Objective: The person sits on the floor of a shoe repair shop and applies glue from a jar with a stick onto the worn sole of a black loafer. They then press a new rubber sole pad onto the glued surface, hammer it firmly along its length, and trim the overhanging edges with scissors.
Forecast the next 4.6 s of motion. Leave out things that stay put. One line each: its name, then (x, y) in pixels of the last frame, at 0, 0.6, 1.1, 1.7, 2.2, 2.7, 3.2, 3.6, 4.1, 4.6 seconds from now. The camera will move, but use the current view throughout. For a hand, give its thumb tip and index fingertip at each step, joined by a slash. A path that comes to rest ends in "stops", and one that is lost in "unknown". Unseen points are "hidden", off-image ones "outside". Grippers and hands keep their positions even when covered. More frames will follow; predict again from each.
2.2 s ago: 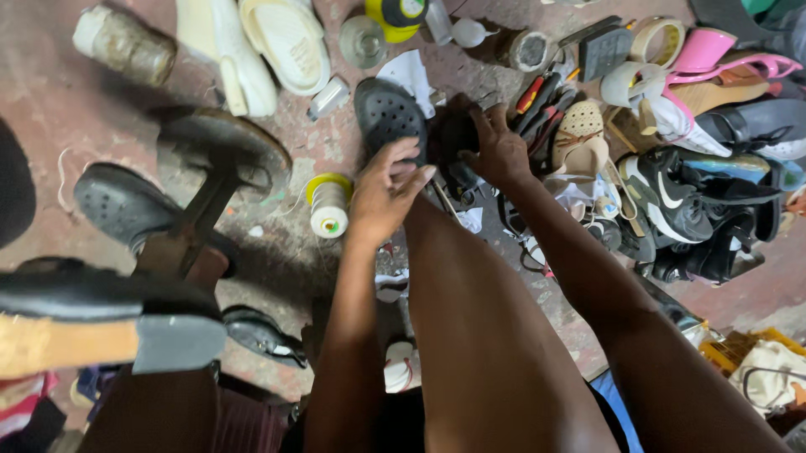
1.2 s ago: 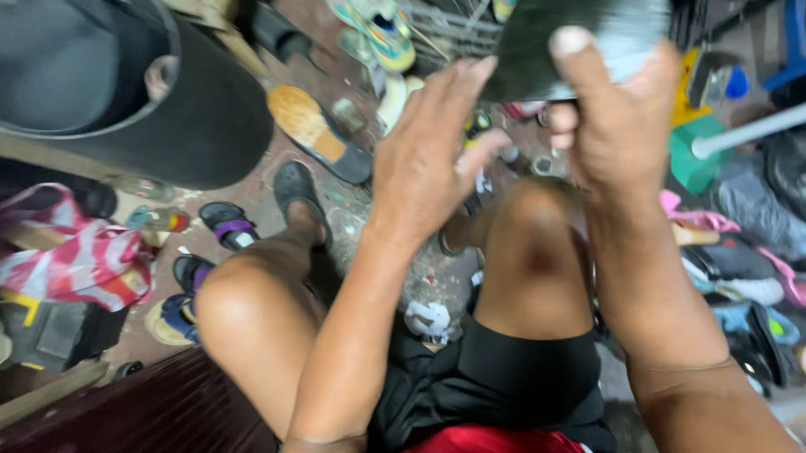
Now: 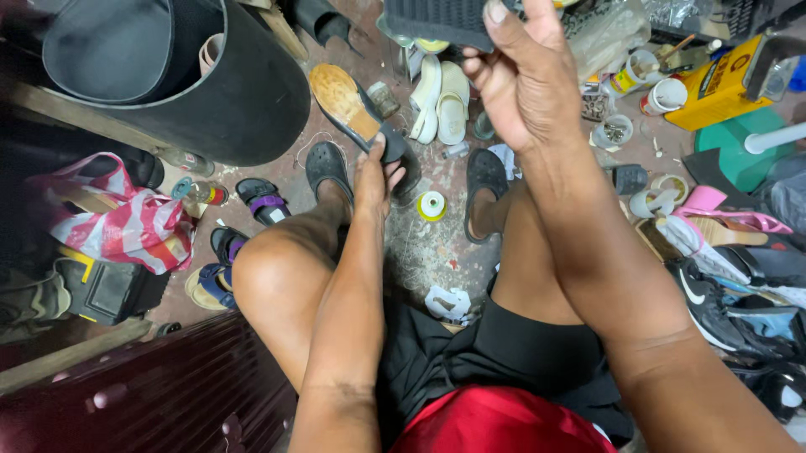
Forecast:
black loafer with tan worn sole: (358, 113) (360, 117) (358, 112) (336, 97) (277, 71) (375, 56) (432, 255) (423, 266) (435, 279) (443, 278)
black ribbed rubber sole pad: (441, 18) (443, 30) (450, 37) outside outside outside (539, 184) (505, 176) (441, 215) (437, 229)
left hand: (376, 138)/(385, 139) (374, 136)/(386, 147) (408, 154)/(352, 118) (371, 108)/(344, 79) (282, 58)/(282, 59) (400, 141)/(365, 74) (450, 349)/(450, 302) (442, 359)/(442, 310) (394, 298)/(384, 268) (410, 287)/(401, 269)
right hand: (497, 9)/outside (498, 17)/outside (509, 23)/(504, 16) (544, 22)/outside (529, 13)/outside (589, 17)/outside (528, 236)/(548, 167) (499, 223)/(524, 164) (468, 247)/(469, 206) (467, 268)/(476, 205)

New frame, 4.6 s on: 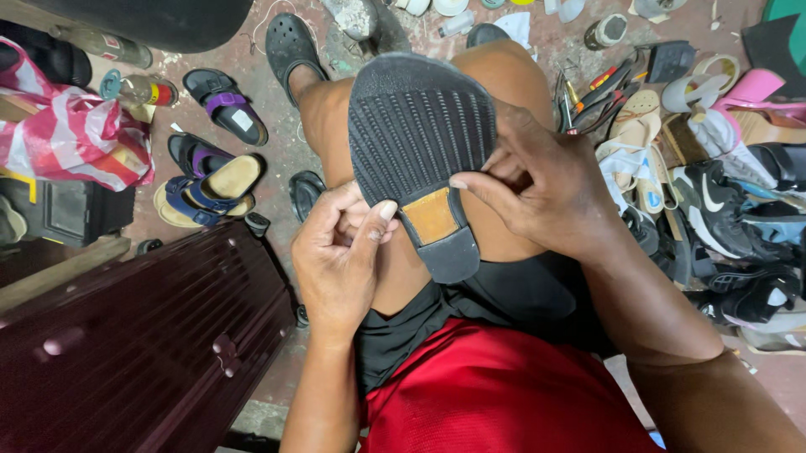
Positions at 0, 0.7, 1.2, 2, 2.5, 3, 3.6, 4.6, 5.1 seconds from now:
black loafer with tan worn sole: (428, 199) (421, 203) (421, 199) (421, 200) (420, 200) (420, 202) (420, 202) (423, 186) (458, 218)
black ribbed rubber sole pad: (421, 132) (412, 135) (405, 135) (411, 132) (409, 134) (410, 135) (410, 142) (442, 164) (477, 247)
left hand: (388, 208)/(376, 186) (384, 213)/(374, 193) (377, 212)/(370, 193) (378, 214)/(371, 194) (383, 217)/(370, 198) (383, 218)/(369, 198) (396, 218)/(368, 195) (426, 231)/(377, 197) (438, 259)/(408, 235)
right hand: (460, 183)/(476, 97) (453, 189)/(462, 118) (464, 172)/(476, 142) (455, 192)/(462, 131) (454, 193)/(461, 135) (452, 195)/(461, 136) (453, 197)/(463, 129) (467, 194)/(493, 154) (496, 229)/(509, 217)

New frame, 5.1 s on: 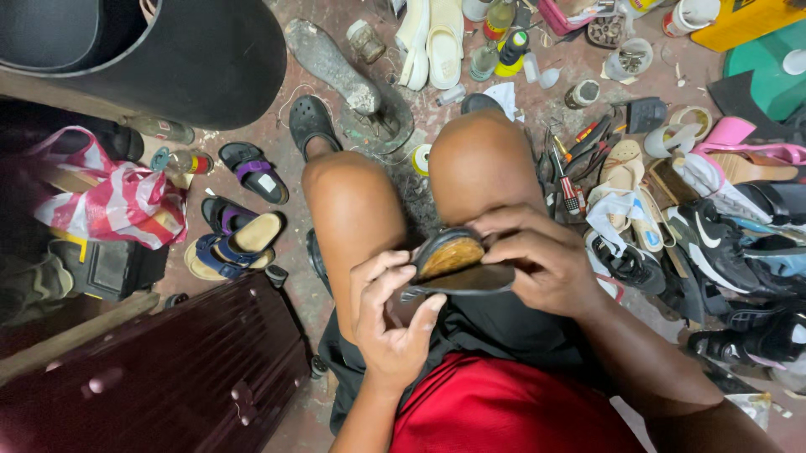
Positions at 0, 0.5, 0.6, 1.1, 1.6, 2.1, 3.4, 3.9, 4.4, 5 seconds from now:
black loafer with tan worn sole: (448, 255) (427, 249) (423, 247) (429, 273) (416, 283) (392, 222) (326, 88) outside (276, 12) (290, 49)
black ribbed rubber sole pad: (466, 279) (435, 263) (433, 258) (427, 254) (389, 241) (353, 173) (255, 25) outside (261, 5) (268, 28)
left hand: (433, 292)/(405, 270) (441, 269)/(413, 232) (437, 263)/(411, 227) (417, 247)/(413, 233) (331, 210)/(339, 212) (358, 205)/(335, 152) (247, 106)/(205, 81) outside/(256, 6) (289, 26)/(297, 25) (272, 68)/(306, 52)
right hand: (483, 265)/(491, 252) (463, 246)/(479, 251) (459, 241)/(483, 247) (436, 235)/(454, 240) (443, 310)/(436, 223) (444, 285)/(443, 211) (387, 136)/(364, 144) (268, 18)/outside (274, 37)/outside (311, 94)/(304, 35)

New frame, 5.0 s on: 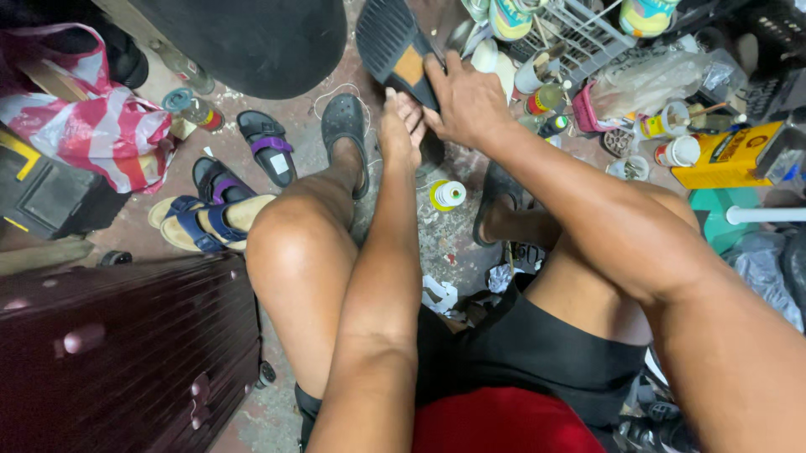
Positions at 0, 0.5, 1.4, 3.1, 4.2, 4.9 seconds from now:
black loafer with tan worn sole: (403, 60) (412, 71) (421, 76) (440, 99) stops
black ribbed rubber sole pad: (385, 33) (401, 45) (409, 48) (424, 67) (424, 67) (426, 59)
left hand: (381, 70)/(410, 69) (376, 53)/(410, 58) (397, 88)/(425, 96) (437, 148)/(438, 140) (419, 147)/(432, 153) (489, 110)/(453, 94)
right hand: (417, 111)/(436, 58) (401, 87)/(433, 61) (440, 73)/(443, 100) (741, 233)/(787, 216) (506, 318)/(504, 325) (504, 308)/(500, 310)

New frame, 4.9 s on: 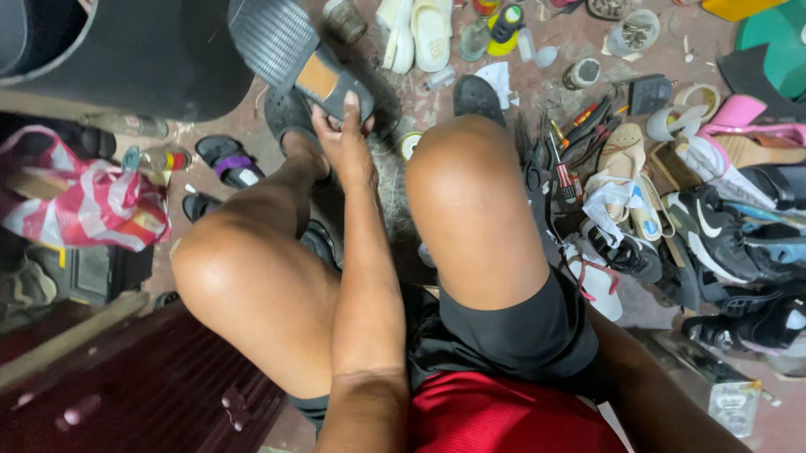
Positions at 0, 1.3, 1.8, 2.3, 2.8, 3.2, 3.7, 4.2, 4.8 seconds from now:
black loafer with tan worn sole: (306, 65) (308, 59) (302, 49) (312, 52) (312, 51) (304, 49) (308, 48) (313, 49) (305, 40)
black ribbed rubber sole pad: (272, 35) (275, 27) (272, 20) (285, 19) (281, 19) (275, 20) (281, 19) (286, 20) (279, 15)
claw hammer with wooden handle: hidden (734, 65) outside (277, 42) (326, 12) (312, 29) outside outside outside
left hand: (345, 69)/(314, 62) (340, 82)/(310, 80) (330, 76)/(291, 74) (337, 75)/(298, 71) (330, 76)/(301, 65) (331, 76)/(302, 65) (308, 57)/(290, 68) (294, 44)/(286, 47) (278, 38)/(265, 48)
right hand: (499, 248)/(499, 250) (680, 110)/(689, 101) (308, 28)/outside (258, 66)/(281, 37) (289, 31)/(330, 43) (295, 48)/(326, 53) outside (299, 1)/outside outside

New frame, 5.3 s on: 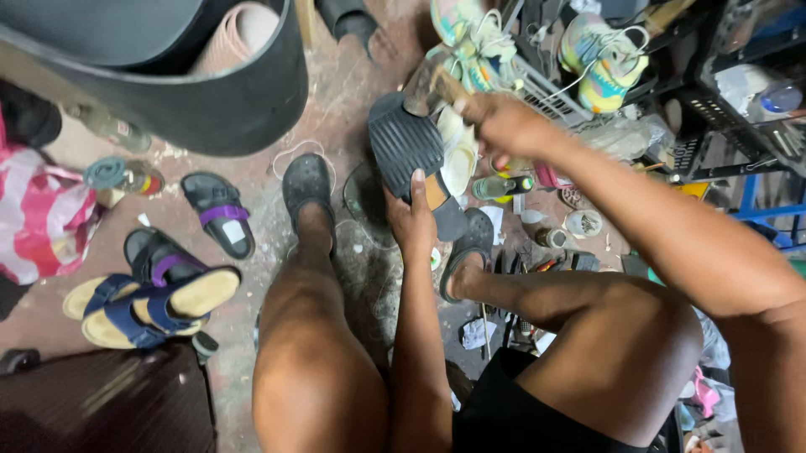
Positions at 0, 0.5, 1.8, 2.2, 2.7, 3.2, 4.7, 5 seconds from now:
black loafer with tan worn sole: (418, 170) (419, 177) (426, 175) (423, 172) (421, 171) (419, 176) (409, 176) (400, 177)
black ribbed rubber sole pad: (405, 141) (405, 148) (412, 144) (409, 141) (406, 141) (400, 139) (397, 150) (389, 151)
claw hammer with wooden handle: (451, 91) (423, 77) (426, 125) (431, 141) (411, 133) (425, 150) (481, 129) (461, 169)
left hand: (418, 162)/(386, 155) (420, 163)/(395, 153) (429, 164)/(392, 160) (445, 177)/(400, 161) (448, 182)/(395, 168) (443, 180)/(399, 163) (432, 189)/(401, 177) (425, 190)/(399, 177)
right hand: (450, 106)/(468, 123) (435, 82)/(444, 86) (437, 153)/(452, 141) (439, 164)/(456, 156) (427, 163)/(435, 153) (441, 176)/(449, 157) (460, 161)/(468, 164) (447, 186)/(445, 171)

